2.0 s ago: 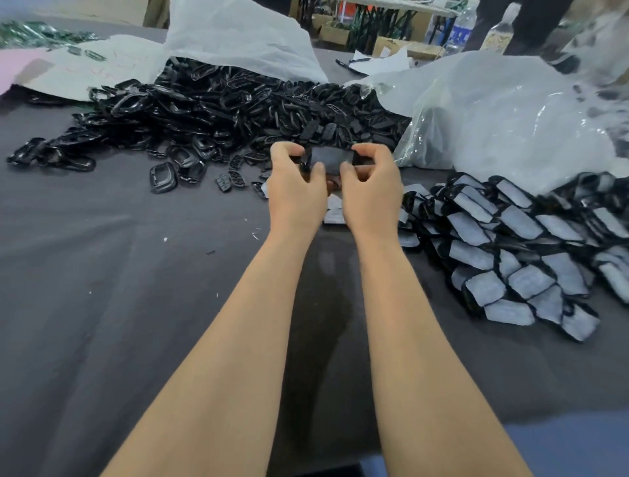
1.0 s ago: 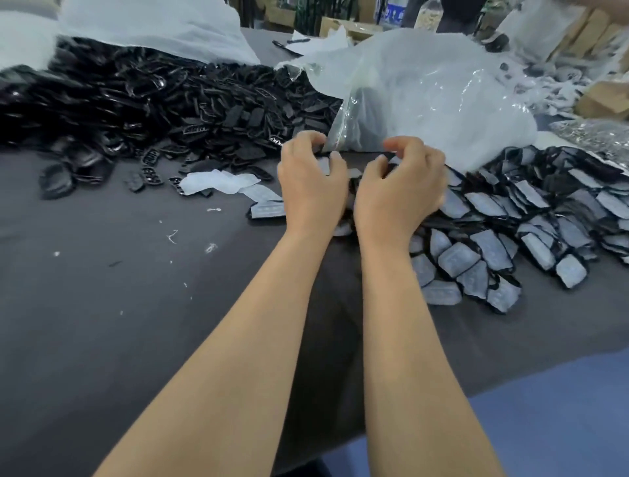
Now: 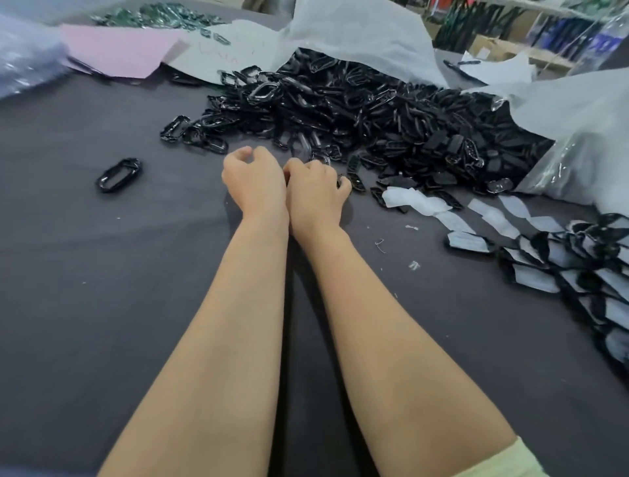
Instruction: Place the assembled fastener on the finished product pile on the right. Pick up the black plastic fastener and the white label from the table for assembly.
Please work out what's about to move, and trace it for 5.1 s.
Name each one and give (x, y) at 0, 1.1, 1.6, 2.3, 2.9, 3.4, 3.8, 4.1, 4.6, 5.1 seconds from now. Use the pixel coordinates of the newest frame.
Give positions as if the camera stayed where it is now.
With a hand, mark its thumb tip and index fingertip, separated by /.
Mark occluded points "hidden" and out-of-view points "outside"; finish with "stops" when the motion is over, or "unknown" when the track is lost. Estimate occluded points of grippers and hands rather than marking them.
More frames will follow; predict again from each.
black plastic fastener: hidden (345, 162) (362, 158) (393, 169) (400, 177) (410, 179) (414, 183) (414, 183) (349, 163) (346, 160)
small black plastic insert: hidden hidden hidden (454, 166) (408, 187) (416, 181) (419, 186) hidden hidden hidden
white translucent label: hidden hidden hidden hidden hidden hidden hidden hidden (433, 205) (409, 203)
left hand: (259, 159)/(254, 153) (340, 164)/(343, 157) (348, 165)/(350, 154) (378, 173)/(388, 157) (381, 174)/(387, 169) (402, 180)/(398, 169) (406, 181)/(414, 172) (407, 179)/(413, 171) (335, 167)/(340, 164) (333, 164)/(335, 161)
right hand: (291, 179)/(288, 172) (387, 180)/(387, 166) (391, 184)/(391, 173) (439, 173)/(449, 162) (427, 185)/(414, 171) (427, 180)/(429, 179) (431, 179)/(436, 184) (429, 179)/(435, 181) (437, 199)/(437, 182) (423, 203)/(417, 186)

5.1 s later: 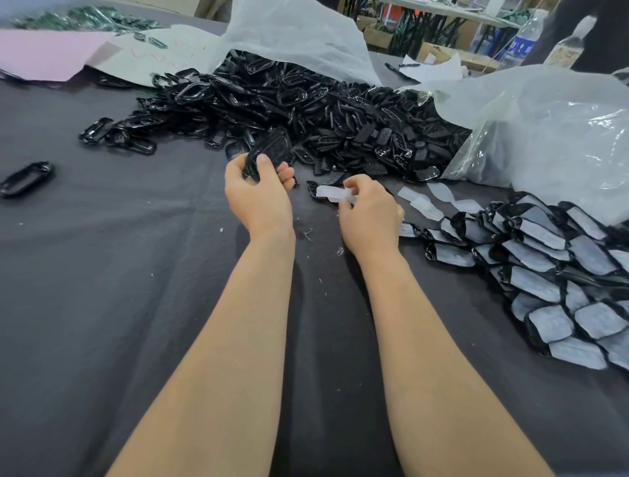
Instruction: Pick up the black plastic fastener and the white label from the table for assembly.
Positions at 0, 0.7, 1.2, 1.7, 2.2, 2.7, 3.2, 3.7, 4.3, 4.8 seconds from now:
black plastic fastener: (269, 154) (309, 166) (309, 165) (308, 163) (312, 168) (315, 168) (320, 170) (318, 168) (341, 168) (342, 170)
white translucent label: (341, 195) (352, 190) (363, 173) (368, 173) (365, 159) (371, 157) (363, 177) (358, 159) (351, 167) (346, 169)
left hand: (257, 159)/(258, 155) (298, 165)/(300, 161) (299, 165)/(303, 160) (296, 163)/(300, 159) (302, 163)/(307, 161) (303, 166)/(307, 159) (306, 169)/(311, 160) (305, 170)/(310, 161) (327, 174)/(334, 157) (333, 170)/(336, 163)
right hand: (353, 193)/(348, 178) (367, 188)/(361, 189) (379, 177)/(377, 164) (377, 167)/(378, 167) (369, 170)/(375, 166) (364, 171)/(379, 165) (366, 173)/(364, 168) (371, 159)/(374, 152) (364, 164)/(367, 159) (357, 166)/(361, 160)

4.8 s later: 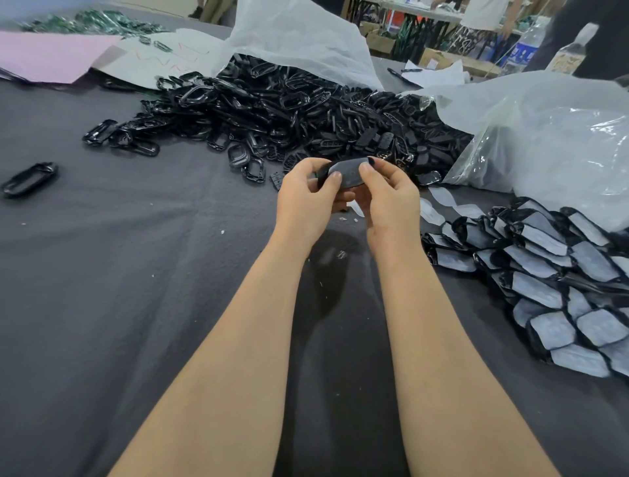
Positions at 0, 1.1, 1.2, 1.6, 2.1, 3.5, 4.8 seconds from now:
black plastic fastener: (345, 173) (345, 178) (344, 178) (339, 181) (335, 177) (350, 186) (343, 177)
white translucent label: (349, 172) (348, 178) (347, 178) (342, 179) (338, 173) (354, 186) (346, 177)
left hand: (336, 173)/(339, 166) (341, 175)/(340, 168) (345, 177)/(340, 171) (340, 178)/(344, 173) (339, 172)/(342, 171) (342, 181)/(357, 176) (330, 183)/(333, 164)

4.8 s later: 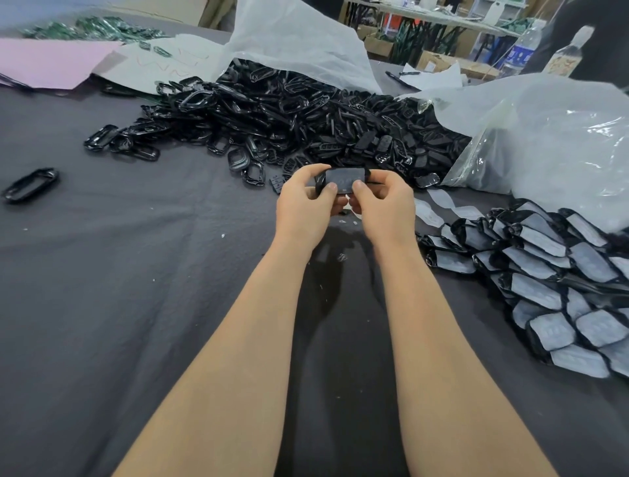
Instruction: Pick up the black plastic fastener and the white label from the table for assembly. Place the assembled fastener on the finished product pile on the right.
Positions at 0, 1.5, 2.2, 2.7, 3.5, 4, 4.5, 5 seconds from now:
black plastic fastener: (342, 180) (337, 182) (340, 184) (343, 188) (346, 187) (338, 184) (337, 180) (504, 191)
white translucent label: (345, 180) (339, 182) (341, 184) (345, 188) (348, 187) (340, 183) (339, 180) (507, 192)
left hand: (330, 186)/(332, 167) (326, 191)/(331, 165) (323, 178)/(330, 172) (327, 180)/(334, 178) (329, 180)/(336, 177) (331, 188)/(329, 170) (321, 182)/(321, 164) (489, 189)/(486, 170)
right hand: (355, 182)/(359, 175) (351, 185)/(351, 174) (352, 180)/(355, 174) (358, 182)/(358, 179) (363, 179)/(360, 177) (347, 184)/(353, 175) (351, 185)/(355, 171) (519, 202)/(536, 179)

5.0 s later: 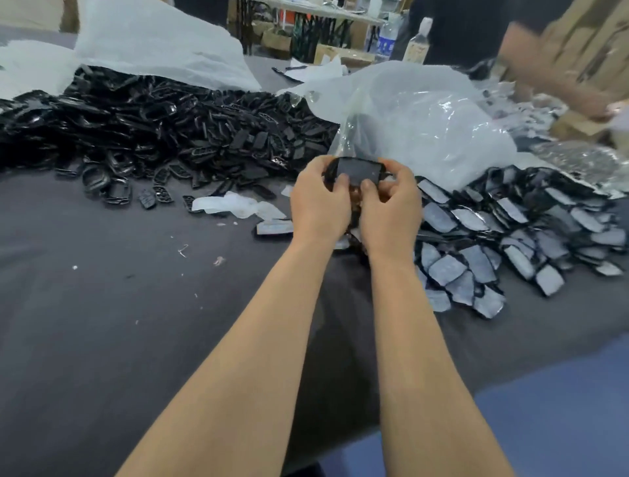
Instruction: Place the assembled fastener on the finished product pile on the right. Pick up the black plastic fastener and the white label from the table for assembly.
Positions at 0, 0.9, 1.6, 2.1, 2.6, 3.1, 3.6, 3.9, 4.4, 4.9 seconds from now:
black plastic fastener: hidden hidden hidden (132, 146) (150, 161) (150, 166) (189, 182) (197, 188) (205, 190) (178, 185)
left hand: (342, 172)/(339, 155) (191, 151)/(190, 136) (64, 159)/(70, 148) (129, 156)/(140, 151) (141, 172)/(147, 164) (141, 176)/(145, 167) (182, 189)/(189, 188) (179, 194)/(190, 183) (194, 194)/(197, 186) (168, 188)/(172, 185)
right hand: (368, 179)/(378, 157) (228, 168)/(225, 161) (110, 166)/(92, 160) (191, 183)/(190, 179) (189, 180)/(192, 172) (198, 171)/(200, 177) (224, 190)/(219, 180) (218, 190)/(212, 181) (219, 186)/(230, 178) (236, 176)/(235, 170)

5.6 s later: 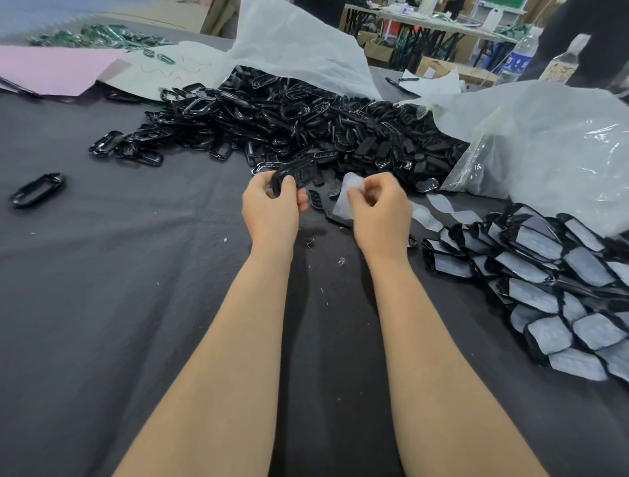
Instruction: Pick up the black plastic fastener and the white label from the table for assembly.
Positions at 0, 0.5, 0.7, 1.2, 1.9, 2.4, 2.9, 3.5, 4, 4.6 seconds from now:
black plastic fastener: (293, 175) (297, 176) (298, 177) (304, 178) (326, 176) (323, 178) (332, 180) (341, 180) (339, 183) (332, 183)
white translucent label: (349, 193) (348, 184) (354, 186) (353, 178) (334, 184) (377, 165) (340, 180) (346, 180) (341, 182) (335, 182)
left hand: (285, 179)/(287, 174) (288, 179)/(290, 175) (288, 179)/(290, 173) (292, 179)/(295, 174) (317, 176)/(315, 168) (311, 180)/(308, 171) (325, 184)/(332, 172) (328, 184)/(338, 172) (331, 188)/(337, 178) (324, 194)/(333, 174)
right hand: (355, 184)/(356, 187) (365, 185)/(355, 180) (374, 189)/(379, 165) (363, 174)/(360, 176) (344, 181)/(347, 169) (383, 173)/(383, 166) (353, 174)/(353, 174) (355, 179)/(348, 182) (356, 176)/(352, 182) (349, 190)/(338, 186)

